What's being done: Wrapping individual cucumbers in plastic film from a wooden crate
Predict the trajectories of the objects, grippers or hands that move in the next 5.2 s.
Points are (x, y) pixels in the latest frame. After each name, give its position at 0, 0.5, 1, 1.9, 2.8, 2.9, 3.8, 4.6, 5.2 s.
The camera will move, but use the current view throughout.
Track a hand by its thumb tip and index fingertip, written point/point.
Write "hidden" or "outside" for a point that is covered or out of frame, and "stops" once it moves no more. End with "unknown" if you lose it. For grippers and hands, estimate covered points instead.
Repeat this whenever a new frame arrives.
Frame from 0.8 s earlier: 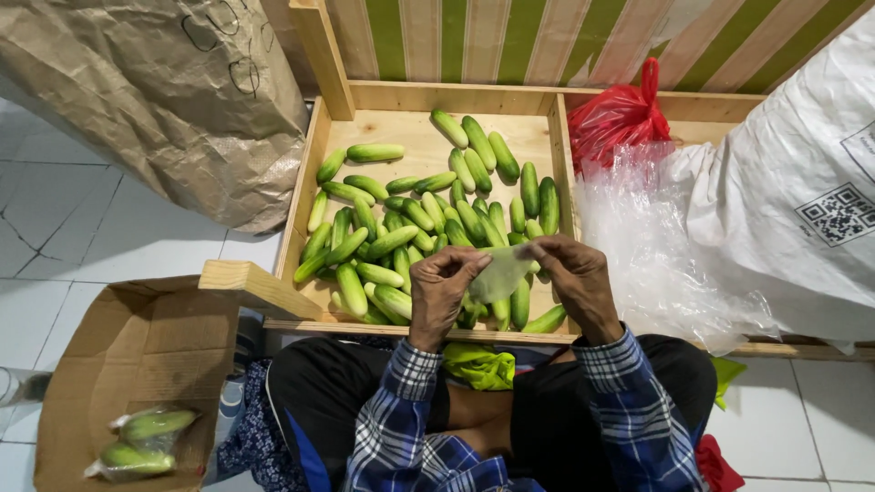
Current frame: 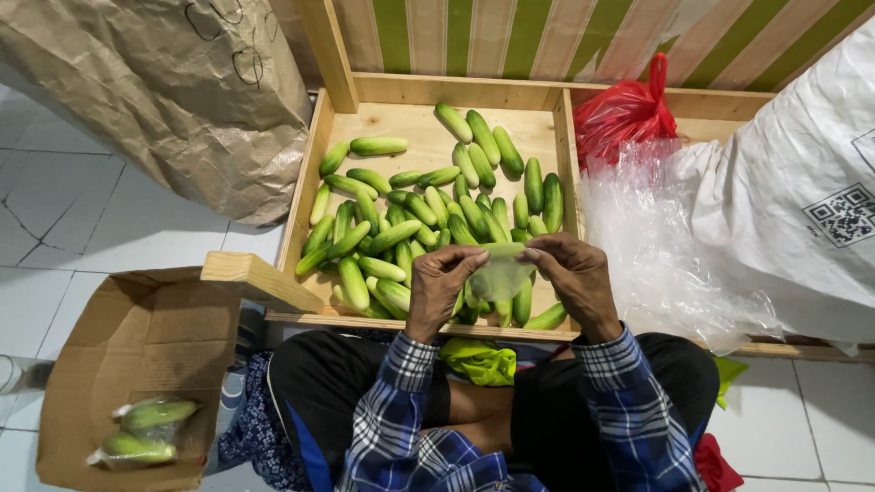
cucumber in clear plastic bag: (500, 276) (498, 277) (500, 280) (502, 287) (505, 293) (507, 295) (504, 290) (506, 289) (487, 317)
left hand: (490, 255)/(485, 252) (485, 256)/(482, 251) (486, 261)/(481, 253) (499, 260)/(498, 246) (510, 271)/(520, 256) (509, 277)/(511, 256) (509, 266)/(510, 260) (510, 263)/(512, 249) (521, 272)/(528, 277)
right hand: (523, 248)/(523, 240) (521, 254)/(522, 249) (522, 257)/(522, 249) (515, 261)/(519, 252) (512, 268)/(513, 260) (514, 268)/(514, 260) (511, 268)/(514, 261) (511, 267)/(513, 257) (527, 268)/(522, 255)

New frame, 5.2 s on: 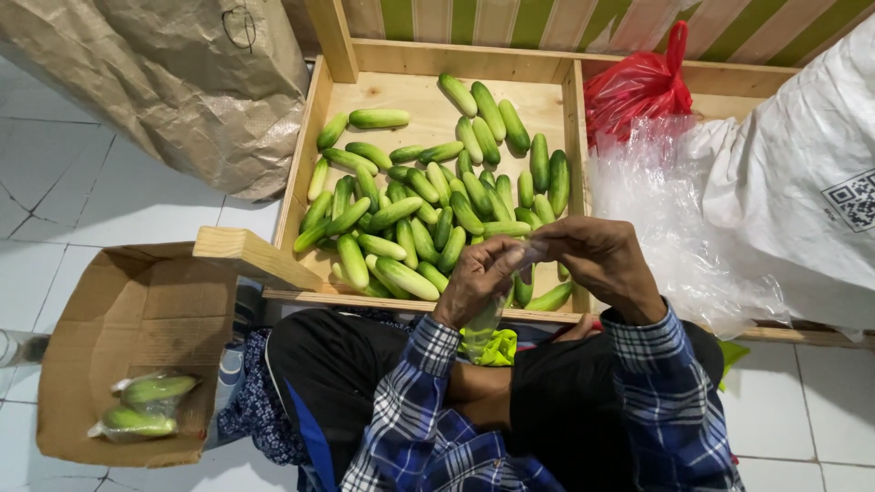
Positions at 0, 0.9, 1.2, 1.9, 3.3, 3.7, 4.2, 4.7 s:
cucumber in clear plastic bag: (492, 298) (491, 314) (500, 316) (505, 312) (485, 289) (481, 290) (490, 289) (491, 284)
left hand: (528, 252)/(535, 258) (529, 268)/(535, 261) (523, 252)/(533, 253) (531, 249)/(533, 256) (473, 311)/(486, 307) (472, 310)/(478, 317) (478, 284)/(489, 274) (480, 275)/(482, 273)
right hand: (535, 248)/(531, 234) (547, 256)/(539, 252) (546, 261)/(549, 212) (537, 253)/(536, 235) (491, 344)/(486, 340) (486, 341)/(483, 336) (497, 284)/(490, 276) (488, 271)/(501, 257)

